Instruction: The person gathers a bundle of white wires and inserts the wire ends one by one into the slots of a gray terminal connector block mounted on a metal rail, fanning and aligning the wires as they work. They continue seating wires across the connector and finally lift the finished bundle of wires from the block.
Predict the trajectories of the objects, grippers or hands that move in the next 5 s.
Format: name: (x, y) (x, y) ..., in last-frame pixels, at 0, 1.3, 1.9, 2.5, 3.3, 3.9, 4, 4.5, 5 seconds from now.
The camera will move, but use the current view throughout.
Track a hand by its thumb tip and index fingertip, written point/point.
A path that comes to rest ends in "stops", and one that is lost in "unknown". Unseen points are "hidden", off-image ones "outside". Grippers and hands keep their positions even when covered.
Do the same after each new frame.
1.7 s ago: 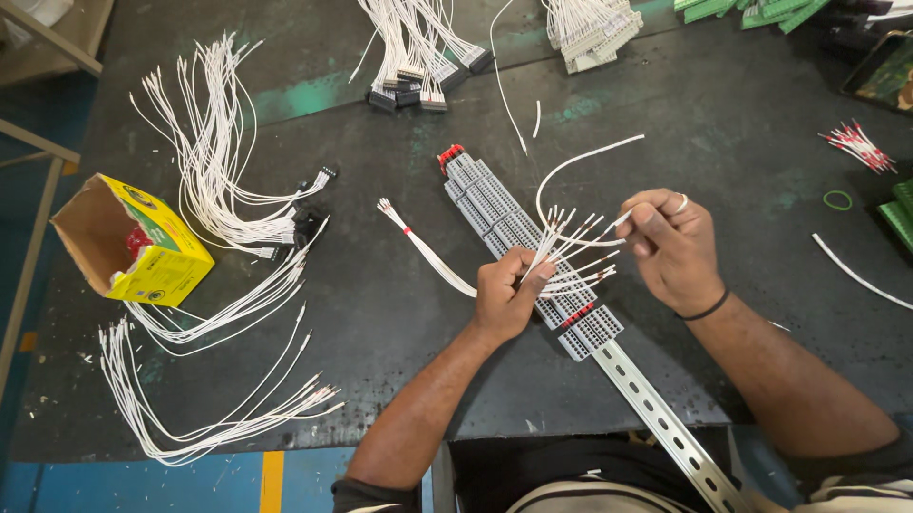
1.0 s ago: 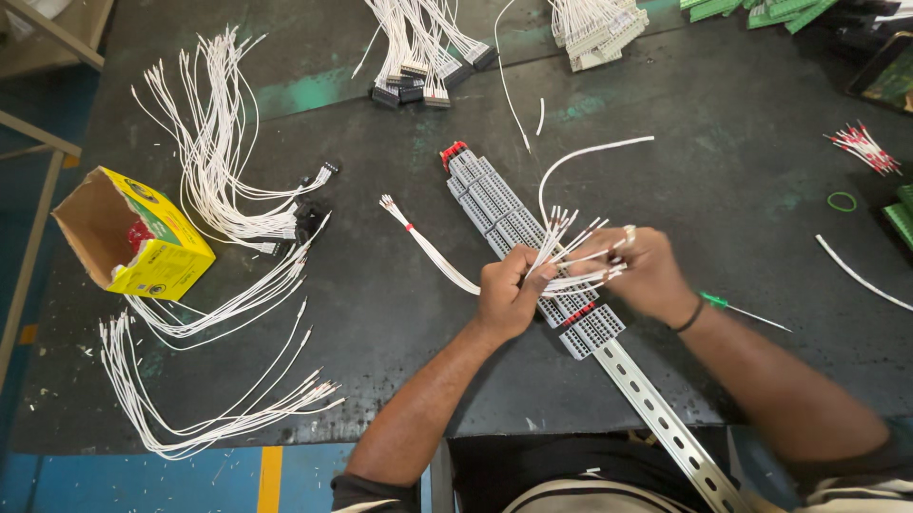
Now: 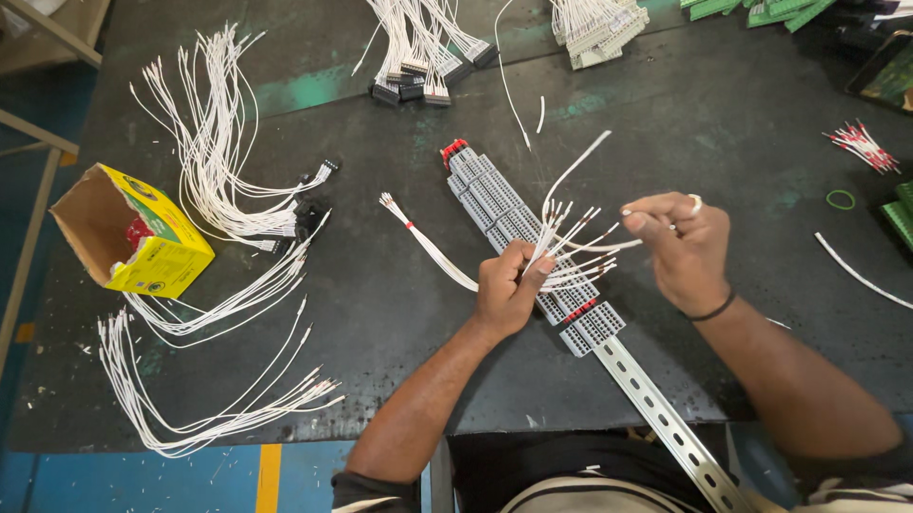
long white sleeve tube: (549, 200) (538, 193) (538, 195) (532, 212) (533, 210) (531, 200) (531, 201) (531, 199) (578, 249)
right hand: (628, 220)/(628, 216) (579, 262)/(578, 251) (622, 221)/(615, 211) (634, 203)/(632, 200) (630, 222)/(624, 218) (597, 245)/(590, 230) (592, 248)/(587, 246) (623, 232)/(611, 207) (624, 222)/(625, 217)

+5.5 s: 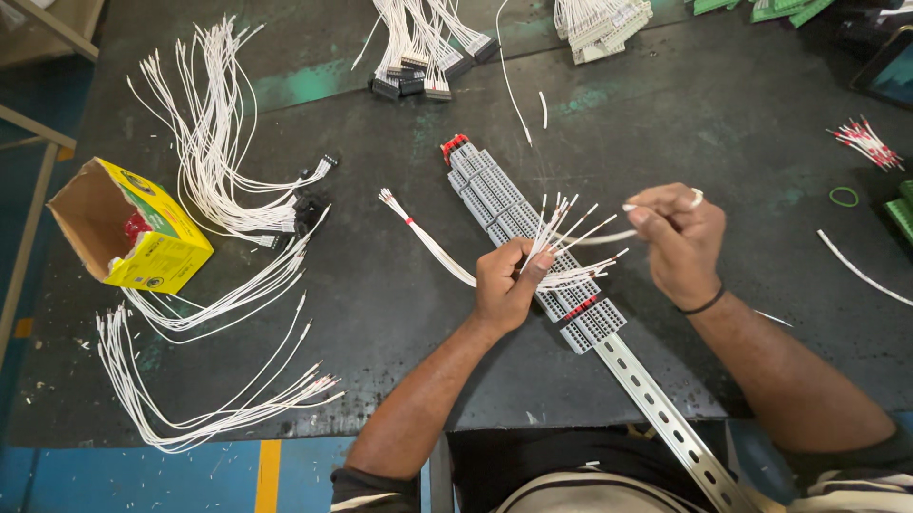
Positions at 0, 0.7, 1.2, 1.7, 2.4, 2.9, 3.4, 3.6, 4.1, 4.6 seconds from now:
long white sleeve tube: (588, 241) (583, 231) (584, 230) (577, 224) (580, 188) (535, 197) (552, 204) (556, 232) (556, 218) (553, 220)
right hand: (634, 209)/(637, 199) (627, 212)/(628, 205) (629, 208)/(630, 200) (639, 204)/(636, 199) (631, 214)/(628, 211) (586, 266)/(581, 256) (641, 206)/(630, 201) (632, 210)/(627, 212) (646, 204)/(640, 201) (643, 210)/(637, 207)

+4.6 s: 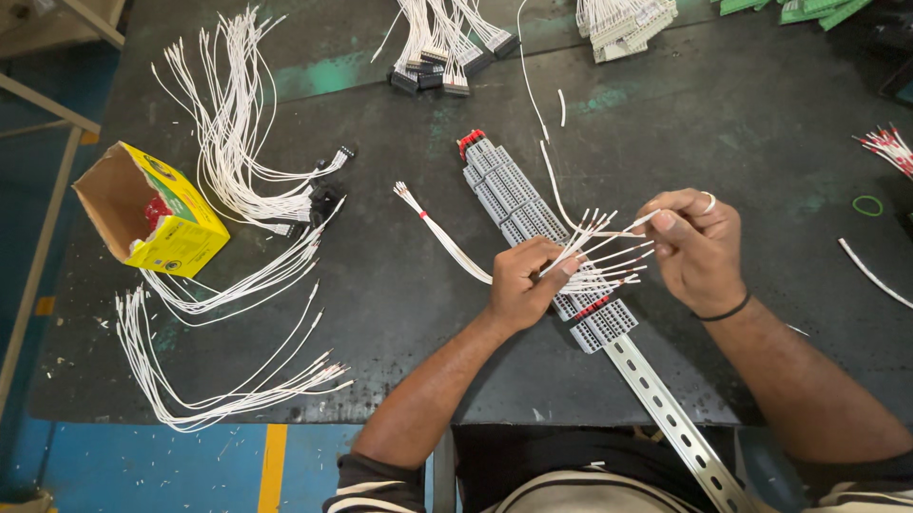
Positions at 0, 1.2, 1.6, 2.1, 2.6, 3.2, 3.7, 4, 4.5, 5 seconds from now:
long white sleeve tube: (568, 221) (561, 209) (578, 213) (588, 229) (592, 226) (589, 247) (592, 265) (601, 250) (589, 235) (577, 221)
left hand: (573, 263)/(577, 254) (568, 262)/(570, 255) (561, 261)/(565, 259) (562, 259)/(565, 259) (565, 260)/(566, 259) (566, 261)/(567, 257) (562, 255)/(570, 237) (566, 262)/(562, 262) stops
right hand: (660, 215)/(654, 211) (651, 223)/(633, 210) (645, 215)/(641, 201) (647, 214)/(641, 210) (650, 215)/(662, 195) (626, 238)/(621, 234) (598, 270)/(594, 273) (632, 224)/(612, 230) (597, 254)/(590, 245) (627, 223)/(617, 215)

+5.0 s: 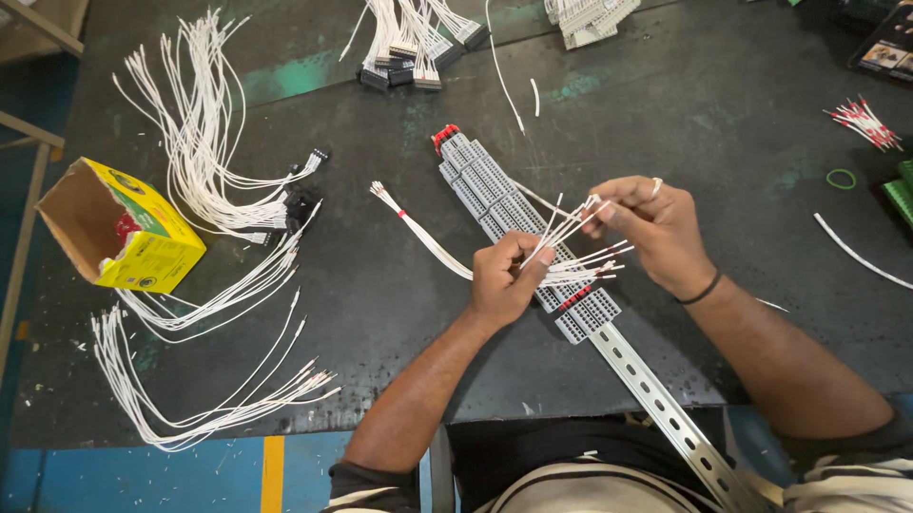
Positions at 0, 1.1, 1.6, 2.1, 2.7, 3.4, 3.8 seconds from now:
long white sleeve tube: (553, 209) (570, 228) (568, 228) (565, 230) (562, 239) (582, 225) (585, 228)
right hand: (603, 208)/(593, 201) (632, 204)/(625, 200) (635, 205)/(629, 199) (611, 217)/(605, 213) (599, 226)/(590, 228) (622, 202)/(623, 201) (627, 194)/(620, 186)

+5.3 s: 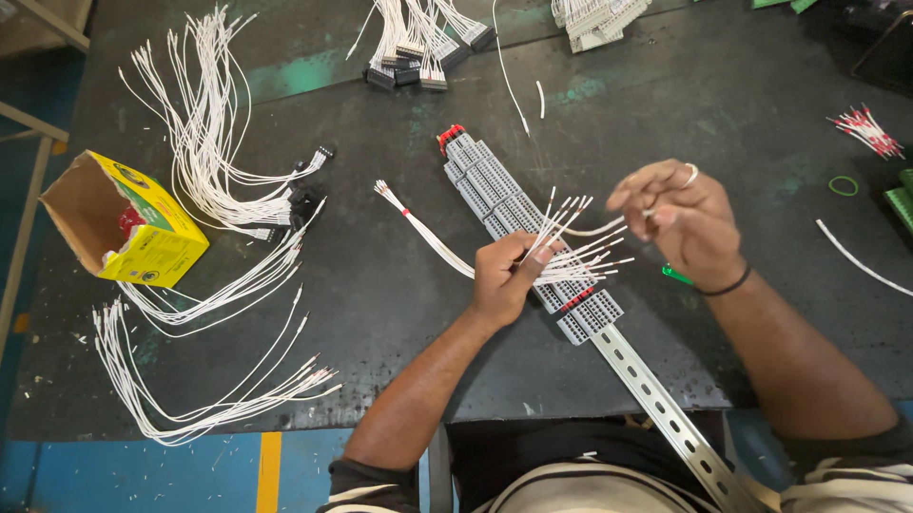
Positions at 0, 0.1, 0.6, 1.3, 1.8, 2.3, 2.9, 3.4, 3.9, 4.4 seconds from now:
long white sleeve tube: (592, 232) (591, 229) (594, 238) (569, 238) (560, 231) (550, 217) (565, 209) (592, 241) (589, 225) (582, 217)
right hand: (664, 213)/(641, 192) (643, 204)/(631, 200) (632, 214)/(631, 212) (626, 217)/(615, 222) (606, 243)/(607, 234) (574, 258)/(567, 248) (607, 229)/(601, 212) (625, 213)/(627, 206) stops

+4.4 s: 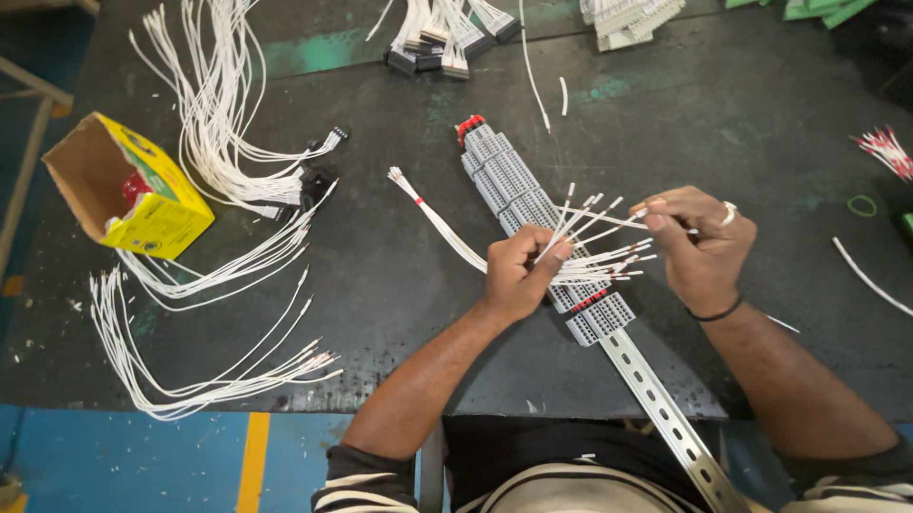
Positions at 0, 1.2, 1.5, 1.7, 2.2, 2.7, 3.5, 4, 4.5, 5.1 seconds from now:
white wire bundle with red band: (565, 271) (569, 275) (570, 274) (569, 275) (571, 277) (573, 277) (572, 281) (578, 286) (569, 273) (572, 276)
long white sleeve tube: (606, 219) (592, 247) (594, 236) (596, 228) (614, 232) (619, 208) (601, 238) (591, 235) (611, 231) (632, 238)
left hand: (564, 248)/(559, 248) (568, 251)/(564, 252) (567, 252)/(564, 249) (568, 253)/(570, 250) (571, 253)/(574, 251) (573, 252)/(572, 250) (577, 255)/(575, 254) (582, 265)/(586, 248) (565, 252)/(566, 256) (570, 255)/(569, 256)
right hand: (650, 212)/(652, 208) (613, 248)/(609, 237) (614, 258)/(597, 259) (682, 206)/(633, 220) (643, 218)/(641, 215) (667, 207)/(663, 202) (624, 242)/(623, 235) (622, 246)/(625, 253) (645, 217)/(642, 203) (657, 214)/(657, 208)

